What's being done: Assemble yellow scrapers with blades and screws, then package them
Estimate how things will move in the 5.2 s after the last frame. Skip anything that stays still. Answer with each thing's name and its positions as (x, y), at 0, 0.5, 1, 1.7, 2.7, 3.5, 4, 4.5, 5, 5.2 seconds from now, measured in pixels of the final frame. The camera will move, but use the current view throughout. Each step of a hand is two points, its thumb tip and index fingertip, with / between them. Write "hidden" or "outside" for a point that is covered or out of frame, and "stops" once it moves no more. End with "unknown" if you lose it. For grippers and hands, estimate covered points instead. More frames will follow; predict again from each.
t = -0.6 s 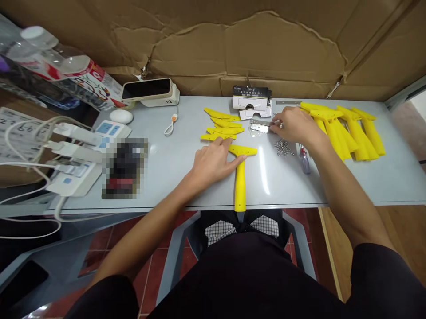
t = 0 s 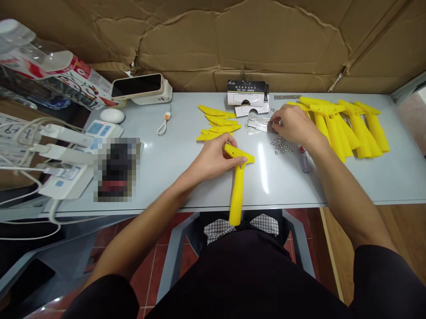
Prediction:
yellow scraper handle: (238, 183) (234, 170) (235, 167) (236, 162) (233, 162) (234, 165) (233, 164) (233, 165) (237, 166) (237, 167)
metal scraper blade: (258, 126) (261, 120) (259, 117) (244, 133) (249, 123) (250, 129) (237, 129) (237, 135) stops
left hand: (246, 160)/(234, 150) (247, 139)/(248, 140) (245, 143)/(246, 143) (245, 147)/(244, 139) (244, 144)/(242, 138) (246, 146)/(242, 141) (244, 145)/(241, 139) (244, 146)/(242, 139) (238, 137)/(242, 139) (239, 136)/(243, 141)
right hand: (277, 125)/(270, 124) (275, 126)/(268, 125) (267, 131)/(270, 128) (253, 144)/(258, 143) (254, 138)/(250, 126) (257, 116)/(264, 118) (243, 133)/(255, 138) (244, 143)/(258, 145) (245, 147)/(254, 140) (246, 147)/(254, 140)

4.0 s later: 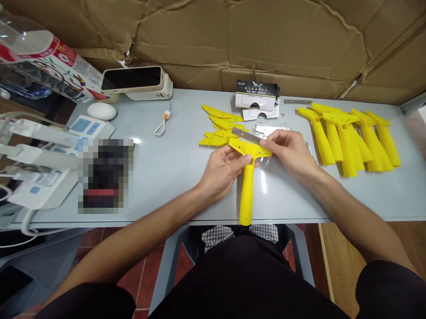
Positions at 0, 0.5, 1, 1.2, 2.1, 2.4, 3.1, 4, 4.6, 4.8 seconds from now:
yellow scraper handle: (248, 181) (247, 182) (252, 183) (251, 184) (250, 183) (250, 184) (250, 184) (262, 185) (262, 178) (260, 181)
metal scraper blade: (248, 136) (247, 143) (247, 145) (248, 145) (247, 146) (247, 146) (247, 147) (252, 146) (253, 142) (252, 142)
left hand: (256, 155)/(251, 147) (256, 156)/(252, 147) (249, 146)/(252, 148) (251, 145)/(253, 150) (246, 145)/(248, 148) (246, 146)/(248, 148) (245, 145)/(246, 149) (246, 146)/(246, 150) (243, 146)/(242, 143) (241, 145)/(241, 138)
right hand: (254, 142)/(266, 146) (256, 153)/(269, 155) (256, 158)/(265, 149) (257, 158)/(265, 149) (259, 154)/(263, 148) (259, 157)/(265, 149) (257, 156)/(264, 150) (263, 149)/(264, 143) (263, 147)/(266, 139) (263, 148)/(267, 141)

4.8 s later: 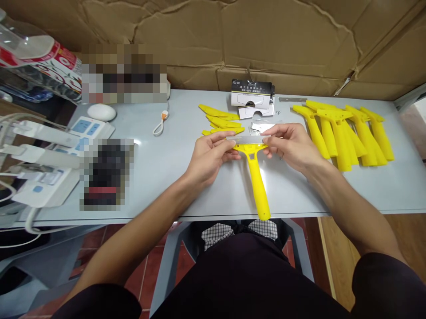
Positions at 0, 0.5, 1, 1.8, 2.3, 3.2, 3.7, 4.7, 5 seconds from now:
yellow scraper handle: (256, 176) (259, 175) (264, 166) (264, 167) (262, 168) (262, 172) stops
metal scraper blade: (248, 139) (249, 138) (255, 128) (256, 131) (261, 131) hidden hidden (253, 133) (253, 135)
yellow blade clamp plate: hidden hidden (215, 140) (215, 138) (236, 131) (254, 141) (253, 143) stops
left hand: (237, 142)/(236, 135) (235, 139)/(230, 131) (215, 146)/(209, 134) (209, 147)/(208, 141) (226, 128)/(216, 128) (246, 135)/(234, 135) (246, 144)/(238, 137) (239, 137)/(240, 141) (240, 141)/(238, 145)
right hand: (258, 144)/(262, 137) (261, 141)/(264, 135) (268, 131)/(274, 126) (267, 132)/(272, 128) (266, 134)/(271, 128) (263, 139)/(266, 132) (261, 140)/(264, 134) (263, 140)/(266, 132) (264, 141)/(264, 134)

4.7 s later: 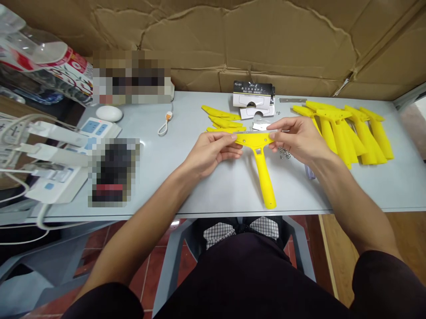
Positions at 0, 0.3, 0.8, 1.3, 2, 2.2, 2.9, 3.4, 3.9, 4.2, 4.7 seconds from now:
yellow scraper handle: (263, 170) (263, 172) (263, 172) (262, 173) (266, 172) (266, 172) (260, 180) (257, 175) (257, 176) stops
metal scraper blade: (254, 132) (254, 134) (253, 135) (252, 135) (253, 136) (253, 136) (254, 143) (251, 137) (252, 139) stops
yellow blade clamp plate: (254, 140) (253, 143) (253, 143) (253, 144) (254, 144) (254, 144) (253, 151) (251, 145) (252, 146) stops
left hand: (240, 136)/(241, 141) (242, 140)/(239, 144) (244, 142)/(240, 145) (244, 142)/(239, 145) (244, 143)/(243, 147) (244, 144)/(242, 148) (242, 149)/(240, 153) (237, 145)/(234, 150) (238, 146)/(235, 150) stops
right hand: (264, 138)/(267, 131) (264, 140)/(265, 134) (263, 141)/(264, 135) (260, 141)/(263, 135) (262, 141)/(265, 134) (262, 142)/(265, 134) (262, 153)/(262, 143) (300, 109)/(300, 115) (288, 143)/(284, 144) (282, 144)/(280, 145) (282, 142)/(282, 144)

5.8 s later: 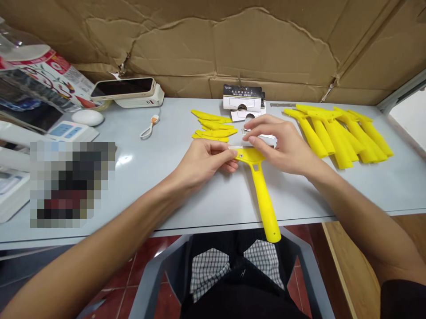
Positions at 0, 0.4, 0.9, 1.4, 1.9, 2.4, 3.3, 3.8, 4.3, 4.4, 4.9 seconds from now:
yellow scraper handle: (261, 190) (259, 184) (257, 180) (256, 181) (255, 183) (255, 183) (255, 183) (256, 182) (250, 170) (246, 163) (231, 168)
metal scraper blade: (248, 146) (246, 141) (244, 137) (245, 139) (245, 139) (244, 139) (243, 141) (244, 140) (246, 126) (247, 120) (249, 128)
yellow blade clamp plate: (250, 155) (247, 150) (245, 146) (245, 147) (245, 149) (244, 149) (243, 150) (244, 149) (245, 135) (246, 129) (246, 137)
small silver screw: (241, 155) (237, 150) (235, 147) hidden hidden hidden (232, 152) (234, 143) (235, 134) (237, 127) hidden
left hand: (241, 152)/(240, 161) (236, 148)/(235, 156) (232, 144)/(231, 151) (237, 145)/(233, 151) (238, 145)/(235, 152) (236, 149)/(237, 152) (235, 151)/(237, 153) (236, 150)/(237, 153) (236, 142)/(223, 123) (241, 145)/(225, 121) (240, 155)/(242, 131)
right hand: (251, 140)/(242, 147) (255, 142)/(251, 139) (247, 148)/(255, 149) (246, 149)/(256, 146) (245, 151)/(255, 150) (244, 149)/(253, 149) (243, 153)/(254, 148) (244, 151)/(255, 148) (247, 135)/(258, 134) (250, 131)/(262, 133) (254, 143)/(261, 143)

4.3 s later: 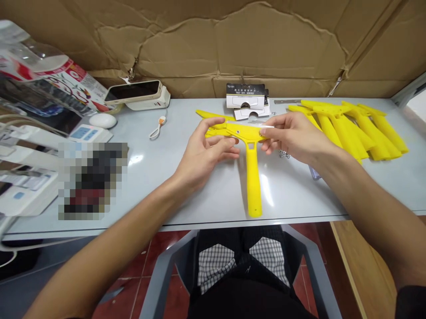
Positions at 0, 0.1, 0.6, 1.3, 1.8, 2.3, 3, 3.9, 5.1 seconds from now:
yellow scraper handle: (252, 167) (249, 161) (234, 166) (231, 168) (224, 177) (226, 170) (225, 175) stops
metal scraper blade: (248, 124) (249, 117) (251, 126) (245, 131) (249, 129) (253, 128) (248, 133) (244, 133) (244, 134)
yellow blade clamp plate: (248, 133) (248, 127) (249, 135) (244, 141) (242, 139) hidden hidden hidden hidden
left hand: (238, 140)/(226, 122) (243, 143)/(227, 119) (243, 153)/(244, 129) (246, 155)/(240, 140) (246, 159)/(243, 145) (251, 154)/(241, 157) (250, 164)/(237, 165) (244, 165)/(236, 168) (247, 164)/(238, 165)
right hand: (249, 133)/(260, 132) (252, 129)/(264, 130) (257, 141)/(263, 141) (252, 143)/(258, 144) (266, 91)/(260, 129) (286, 136)/(283, 138) (282, 145)/(277, 148) (280, 145)/(275, 149) (271, 136)/(270, 141)

